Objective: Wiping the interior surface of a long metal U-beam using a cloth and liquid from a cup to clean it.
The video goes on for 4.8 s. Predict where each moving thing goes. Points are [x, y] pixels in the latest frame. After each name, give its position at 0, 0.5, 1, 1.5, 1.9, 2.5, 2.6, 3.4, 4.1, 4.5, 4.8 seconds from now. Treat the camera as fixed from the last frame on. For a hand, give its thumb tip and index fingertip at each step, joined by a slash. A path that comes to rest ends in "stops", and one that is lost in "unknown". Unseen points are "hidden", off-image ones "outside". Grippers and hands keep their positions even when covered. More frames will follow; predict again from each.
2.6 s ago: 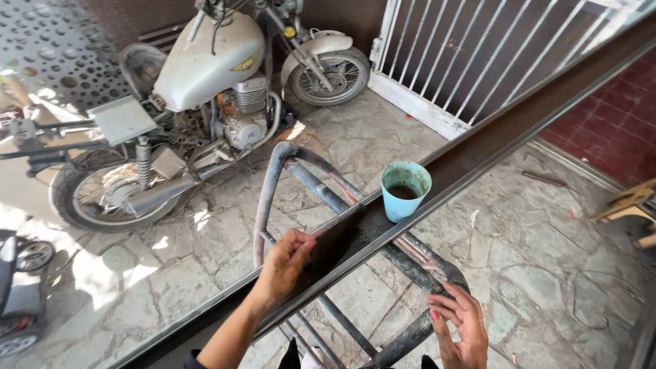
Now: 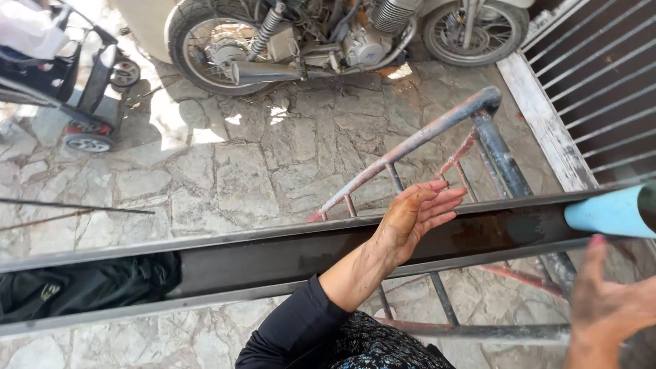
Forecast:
dark green cloth: [87, 285] [87, 285] [87, 285] [108, 283] [137, 266] [206, 254] [256, 247] [453, 222] [527, 212] [521, 203] [503, 205]
left hand: [437, 194]/[446, 187] [394, 271]/[416, 255] outside [57, 300]/[96, 282] [95, 296]/[130, 280] [161, 276]/[204, 276] [202, 252]/[255, 265] [411, 219]/[460, 231] [495, 213]/[537, 217] [468, 199]/[524, 214] [439, 216]/[486, 219]

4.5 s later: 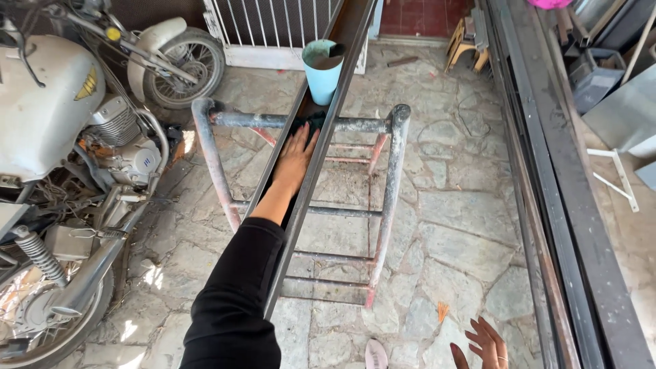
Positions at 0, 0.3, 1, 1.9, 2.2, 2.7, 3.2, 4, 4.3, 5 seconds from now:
dark green cloth: [310, 127] [303, 143] [251, 263] outside [393, 368] outside [410, 354] [428, 319] [377, 349] outside
left hand: [291, 162]/[318, 130] [293, 193]/[307, 160] [251, 308]/[256, 286] outside/[286, 362] outside/[313, 351] outside/[400, 329] outside/[391, 346] [408, 368]/outside outside/[396, 355] outside
right hand: [451, 341]/[474, 319] [452, 344]/[479, 319] outside/[430, 365] outside/[375, 352] [456, 341]/[441, 327] outside [429, 348]/[400, 317] [443, 262]/[436, 254] [397, 334]/[388, 324] outside

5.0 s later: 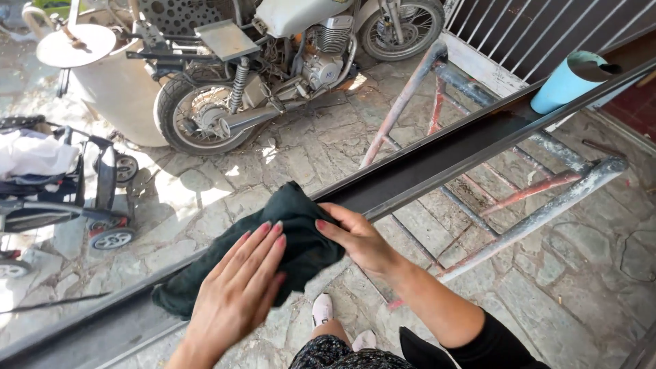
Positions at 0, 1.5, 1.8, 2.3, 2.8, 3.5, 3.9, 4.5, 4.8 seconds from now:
dark green cloth: [272, 246] [462, 153] [483, 139] [350, 201] [416, 172] [358, 198] [330, 214] [289, 237] [269, 249]
dark sandpaper sheet: [597, 70] [597, 70] [597, 70] [597, 70] [597, 70] [597, 70] [600, 57] [621, 40] [498, 118]
left hand: [286, 277]/[286, 241] [456, 162]/[481, 160] [484, 148]/[499, 144] [345, 224]/[357, 210] [420, 170]/[424, 173] [342, 244]/[361, 211] unknown
right hand: [320, 224]/[306, 209] [512, 212]/[521, 201] [531, 224]/[538, 214] [494, 214]/[500, 200] [499, 232]/[505, 219] [582, 82]/[601, 63] [624, 42]/[622, 45] [653, 11]/outside [525, 99]/[513, 109]

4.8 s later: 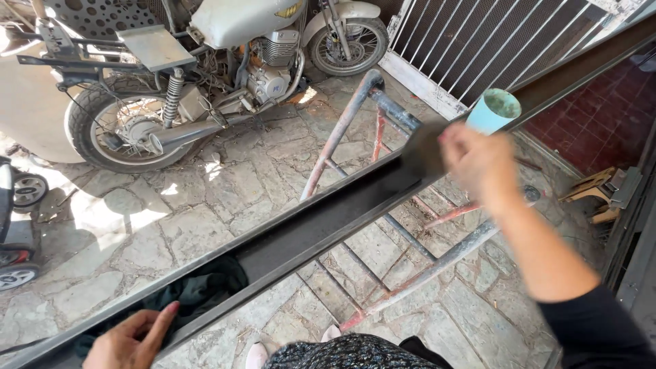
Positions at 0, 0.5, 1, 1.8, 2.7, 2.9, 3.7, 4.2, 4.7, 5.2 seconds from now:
dark green cloth: [184, 299] [181, 299] [236, 294] [497, 325] [518, 189] stops
dark sandpaper sheet: [425, 152] [338, 202] [321, 210] [356, 198] [387, 179] [382, 180] [407, 171] [397, 165] [394, 170] [365, 193]
left hand: [175, 309]/[167, 334] [177, 338]/[180, 313] [269, 330]/[279, 311] [356, 218]/[363, 201] [386, 192]/[390, 170] [381, 189]/[389, 170] [406, 183]/[405, 160] [407, 178]/[397, 163] [410, 185]/[395, 169] [363, 220]/[363, 195]
right hand: [448, 135]/[438, 143] [297, 224]/[308, 218] [313, 291]/[285, 281] [567, 327]/[541, 306] [556, 158]/[552, 168] [558, 158]/[552, 168] [553, 157]/[551, 167] [548, 156]/[545, 170] [543, 153]/[544, 163] [543, 151]/[545, 161]

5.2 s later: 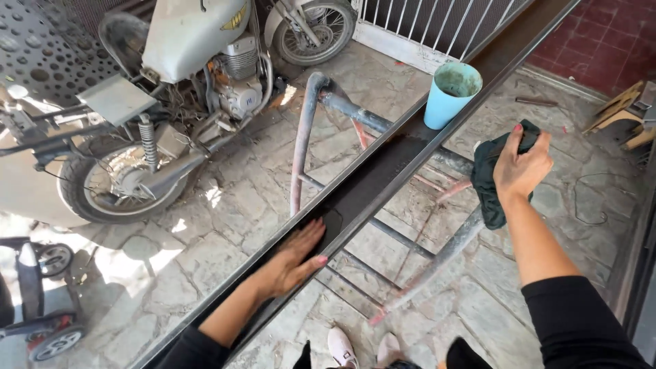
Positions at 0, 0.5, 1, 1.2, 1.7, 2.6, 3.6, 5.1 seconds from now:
dark green cloth: [497, 172] [486, 169] [492, 175] [493, 173] [485, 173] stops
dark sandpaper sheet: [324, 225] [346, 202] [370, 175] [385, 163] [324, 224] [352, 191] [320, 227] [329, 218]
left hand: [325, 259]/[325, 226] [362, 218]/[352, 193] [387, 189]/[376, 170] [402, 169]/[392, 153] [335, 237]/[326, 207] [358, 193]/[372, 187] [304, 227]/[342, 228] [328, 248]/[333, 215]
right hand: [519, 124]/[525, 134] [501, 129]/[510, 139] [523, 128]/[523, 142] [522, 129]/[521, 143] [497, 142]/[512, 135] [497, 138]/[512, 136] [494, 141]/[507, 136] [483, 142]/[497, 135]

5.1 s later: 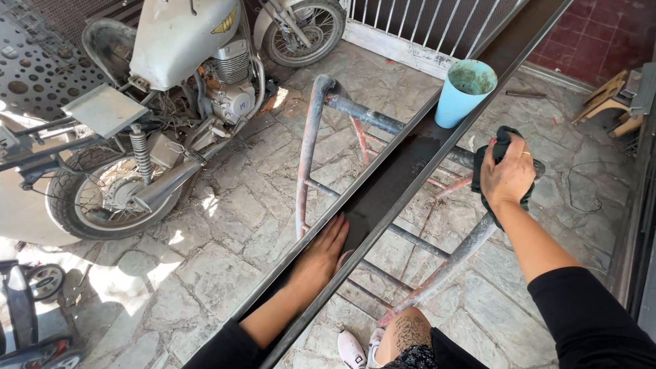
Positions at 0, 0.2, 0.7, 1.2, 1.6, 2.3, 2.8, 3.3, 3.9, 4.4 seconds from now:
dark green cloth: [497, 169] [494, 172] [495, 173] [492, 177] [497, 181] [498, 177] [491, 176] [492, 178] [494, 179] [508, 178]
dark sandpaper sheet: [344, 228] [373, 195] [353, 223] [389, 171] [369, 199] [378, 181] [374, 189] [391, 173] [419, 153] [385, 178]
left hand: [345, 258]/[348, 224] [371, 229]/[377, 192] [351, 251]/[355, 229] [387, 206]/[393, 173] [377, 224]/[377, 192] [382, 207]/[383, 178] [390, 211]/[385, 181] [392, 201]/[397, 172] [415, 186]/[418, 155] [391, 208]/[393, 174]
right hand: [495, 142]/[509, 135] [492, 143]/[509, 137] [487, 145]/[503, 142] [496, 144]/[507, 139] [498, 149]/[502, 140] [503, 149]/[508, 138] [504, 145]/[514, 136] [505, 147]/[517, 141] [506, 148]/[515, 143] [532, 144]/[537, 143]

